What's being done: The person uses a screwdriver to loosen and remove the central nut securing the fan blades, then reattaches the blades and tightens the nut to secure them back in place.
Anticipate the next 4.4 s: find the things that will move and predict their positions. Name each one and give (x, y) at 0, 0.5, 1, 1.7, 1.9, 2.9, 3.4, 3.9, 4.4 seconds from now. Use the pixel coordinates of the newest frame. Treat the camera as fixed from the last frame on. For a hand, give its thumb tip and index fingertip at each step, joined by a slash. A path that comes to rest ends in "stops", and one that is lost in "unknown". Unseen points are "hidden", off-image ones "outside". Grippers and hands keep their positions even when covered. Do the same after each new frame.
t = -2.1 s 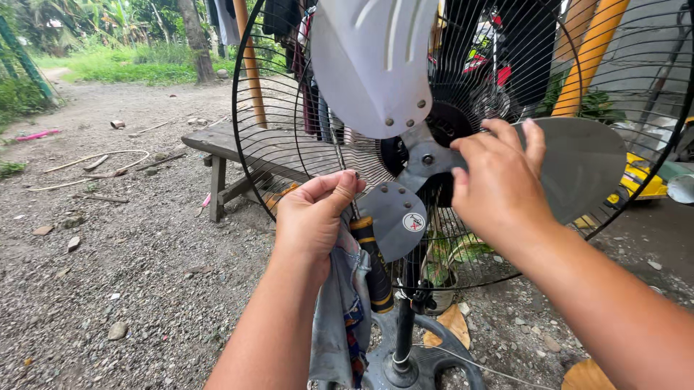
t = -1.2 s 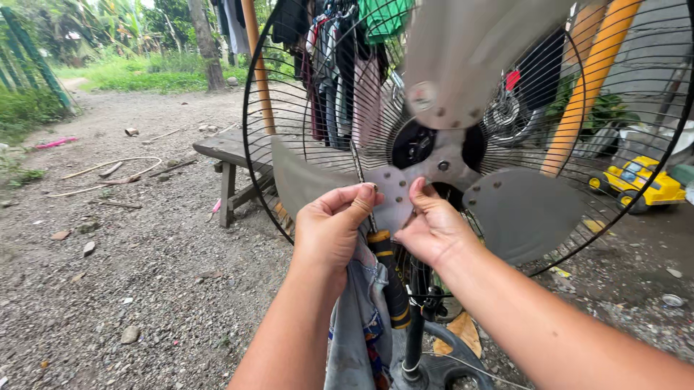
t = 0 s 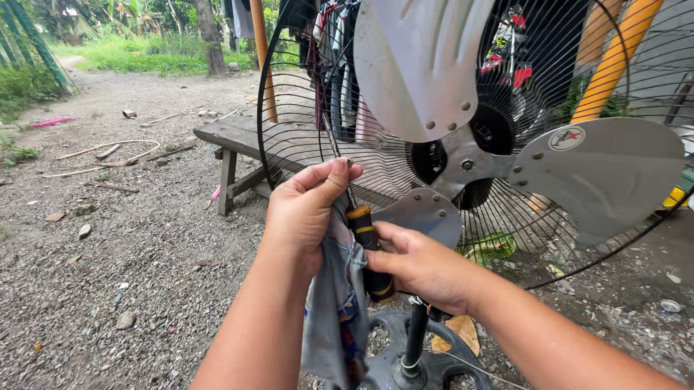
yellow and black screwdriver: (364, 230) (416, 174) (490, 196) (690, 230) (678, 218) (474, 186) (403, 145) (389, 153) (417, 189)
grey cloth rag: (336, 309) (352, 297) (413, 306) (308, 266) (315, 293) (189, 350) (190, 279) (172, 292) (272, 311)
black pedestal fan with wire cage: (466, 197) (466, 197) (466, 197) (453, 182) (468, 178) (322, 187) (270, 154) (258, 151) (261, 140)
silver three-blade fan propeller: (466, 165) (466, 165) (466, 165) (447, 146) (463, 144) (305, 155) (256, 123) (242, 122) (239, 107)
left hand: (343, 163)/(352, 165) (375, 200)/(382, 200) (457, 209)/(475, 215) (327, 214)/(314, 215) (311, 208)/(316, 220) (160, 258)/(170, 268) (153, 206)/(156, 212) (156, 212)/(153, 212) (280, 244)/(284, 254)
right hand: (364, 253)/(346, 238) (394, 205)/(402, 202) (464, 221)/(464, 212) (655, 217)/(654, 226) (650, 201)/(649, 210) (457, 176)/(457, 179) (383, 137)/(375, 133) (374, 150)/(366, 153) (404, 192)/(404, 195)

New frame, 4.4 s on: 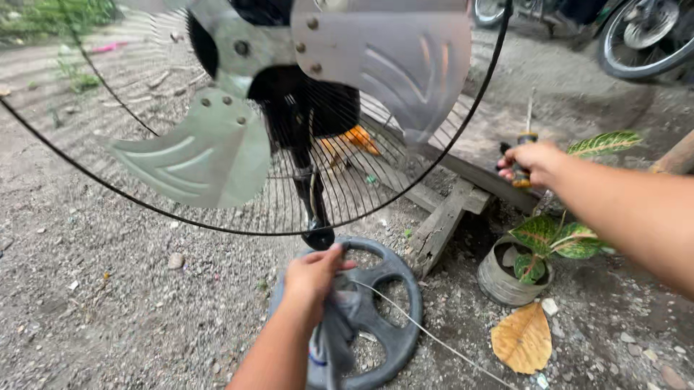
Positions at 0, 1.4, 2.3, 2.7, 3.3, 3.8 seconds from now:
yellow and black screwdriver: (526, 152) (479, 140) (486, 148) (484, 156) hidden hidden
grey cloth rag: (331, 341) (421, 274) (428, 274) (424, 269) (239, 218) (286, 214)
black pedestal fan with wire cage: (298, 114) (298, 114) (298, 114) (298, 114) (282, 141) (307, 132)
silver three-blade fan propeller: (242, 48) (242, 48) (242, 48) (242, 48) (213, 74) (251, 92)
left hand: (339, 247)/(343, 257) (429, 203)/(437, 221) (446, 208)/(450, 227) (471, 195)/(470, 214) (292, 85)/(292, 95) (274, 100)/(266, 104)
right hand: (504, 156)/(504, 159) (475, 145)/(497, 139) (478, 159)/(491, 140) (478, 172)/(492, 157) (464, 137)/(462, 119) (457, 107)/(443, 91)

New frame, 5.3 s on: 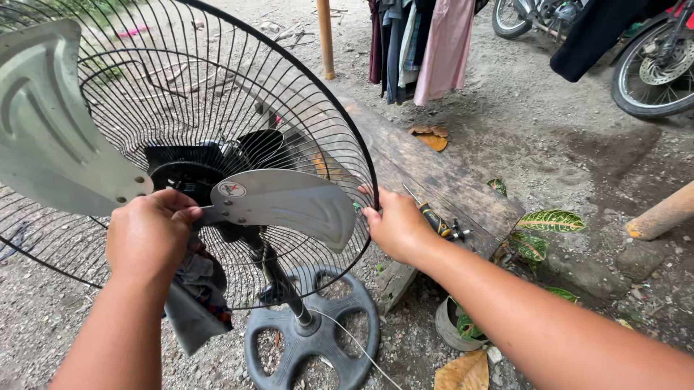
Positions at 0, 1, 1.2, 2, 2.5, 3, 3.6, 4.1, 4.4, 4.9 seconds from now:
grey cloth rag: (197, 298) (189, 279) (188, 290) (184, 325) (216, 298) (234, 300) (215, 288) (237, 303) (192, 309) (176, 324)
black pedestal fan with wire cage: (239, 230) (224, 227) (238, 223) (217, 244) stops
silver three-blade fan propeller: (179, 213) (191, 204) (214, 206) (211, 214) (205, 210) (210, 206) (212, 209) (210, 205) (215, 204) (188, 223)
left hand: (198, 209)/(192, 207) (198, 204)/(200, 205) (221, 205)/(215, 206) (172, 236)/(165, 237) (216, 212)/(208, 210) (227, 229)/(225, 227) (207, 218)/(206, 214) (227, 215)/(234, 218) (193, 218)/(193, 217) (160, 226)/(176, 230)
right hand: (368, 211)/(365, 188) (377, 201)/(374, 187) (380, 196)/(383, 182) (379, 179)/(386, 155) (241, 184)/(238, 158) (249, 217)/(263, 200) (243, 176)/(250, 158) (262, 219)/(274, 217) (217, 265)/(222, 267) (185, 291)/(193, 260)

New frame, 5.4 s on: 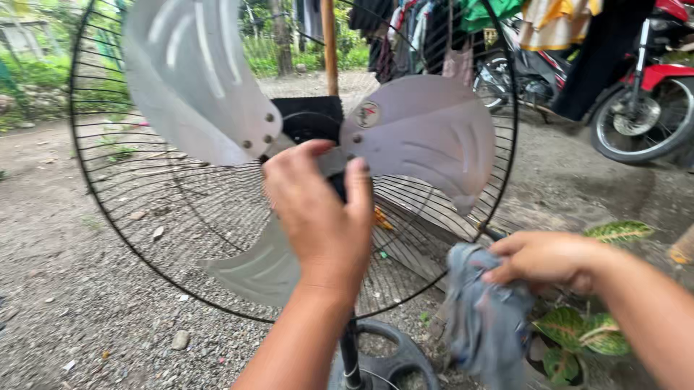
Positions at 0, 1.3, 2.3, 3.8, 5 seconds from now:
grey cloth rag: (485, 314) (507, 221) stops
left hand: (357, 166)/(324, 152) (304, 158)/(251, 146) (299, 189)/(243, 157) (298, 198)/(238, 152) (307, 182)/(264, 171)
right hand: (486, 278)/(482, 271) (522, 233)/(538, 245) (325, 300)/(320, 286) (348, 233)/(349, 230) (331, 234)/(337, 225)

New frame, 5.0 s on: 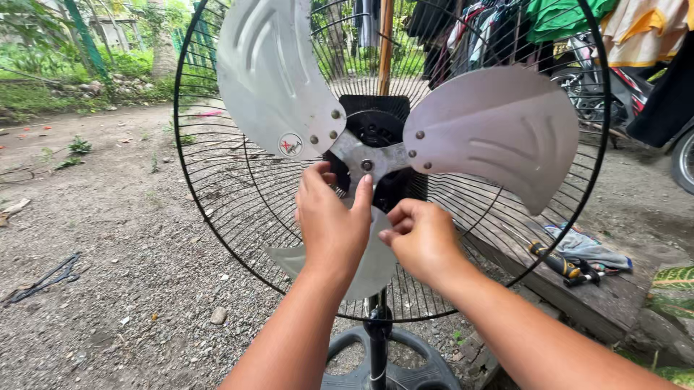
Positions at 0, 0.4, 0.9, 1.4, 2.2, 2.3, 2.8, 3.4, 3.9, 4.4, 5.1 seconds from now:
silver three-blade fan propeller: (367, 165) (352, 164) (365, 163) (364, 164) (358, 160) (360, 161) (360, 166) (361, 158) (365, 160) (360, 160) (367, 160)
left hand: (367, 179)/(325, 164) (359, 182)/(358, 198) (363, 176)/(352, 189) (362, 162)/(365, 174) (350, 160)/(311, 162) (352, 169)/(344, 177) (361, 174)/(364, 181) (354, 166)/(340, 173) (365, 177)/(363, 178) (348, 161)/(324, 160) (372, 188)/(364, 195)
right hand: (381, 235)/(389, 226) (429, 175)/(424, 166) (408, 68)/(407, 44) (408, 202)/(415, 189) (409, 118)/(408, 97) (401, 105)/(389, 86) (415, 234)/(426, 215) (422, 73)/(422, 25) (416, 237)/(433, 218) (434, 91)/(441, 52) (454, 184)/(459, 176)

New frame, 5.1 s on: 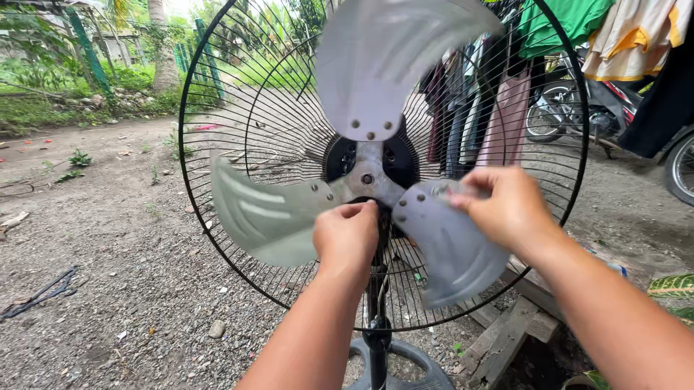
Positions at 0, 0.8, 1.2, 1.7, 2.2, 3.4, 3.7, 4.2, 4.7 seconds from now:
left hand: (371, 206)/(364, 212) (377, 186)/(379, 195) (366, 215)/(369, 228) (355, 186)/(341, 170) (348, 175)/(338, 171) (362, 207)/(343, 196) (382, 199)/(383, 202) (354, 174)/(327, 163) (377, 218)/(365, 222)
right hand: (450, 202)/(454, 194) (422, 212)/(451, 177) (432, 138)/(445, 113) (431, 126)/(442, 122) (442, 218)/(450, 208) (450, 155)/(467, 127) (473, 105)/(489, 88) (427, 175)/(442, 150) (431, 166)/(457, 137)

